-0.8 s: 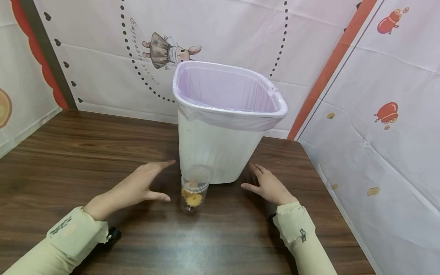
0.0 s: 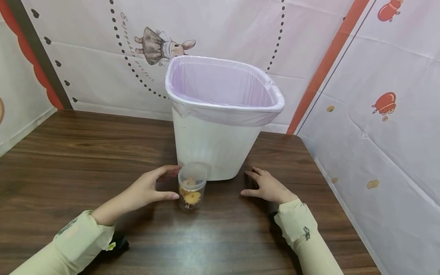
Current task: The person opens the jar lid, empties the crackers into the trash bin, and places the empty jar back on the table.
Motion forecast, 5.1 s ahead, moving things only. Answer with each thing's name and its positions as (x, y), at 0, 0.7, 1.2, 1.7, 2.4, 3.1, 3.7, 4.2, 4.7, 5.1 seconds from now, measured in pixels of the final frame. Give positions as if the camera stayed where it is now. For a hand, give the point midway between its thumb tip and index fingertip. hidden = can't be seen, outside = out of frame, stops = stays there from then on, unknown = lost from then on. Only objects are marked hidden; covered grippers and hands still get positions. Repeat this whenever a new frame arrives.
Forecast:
clear round jar lid: (192, 175) (192, 174) (193, 175) (194, 174) (198, 174) (201, 176) (202, 179) (203, 181) stops
left hand: (177, 182) (185, 187) (187, 187) (187, 186) (187, 187) (188, 188) (187, 189) stops

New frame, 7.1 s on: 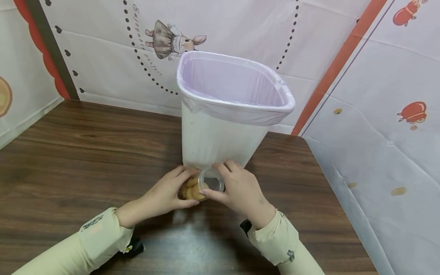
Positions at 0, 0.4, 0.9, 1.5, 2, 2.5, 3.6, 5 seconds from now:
right hand: (205, 181) (203, 183) (202, 185) (201, 187) (200, 188) (208, 183) (206, 188) (204, 191)

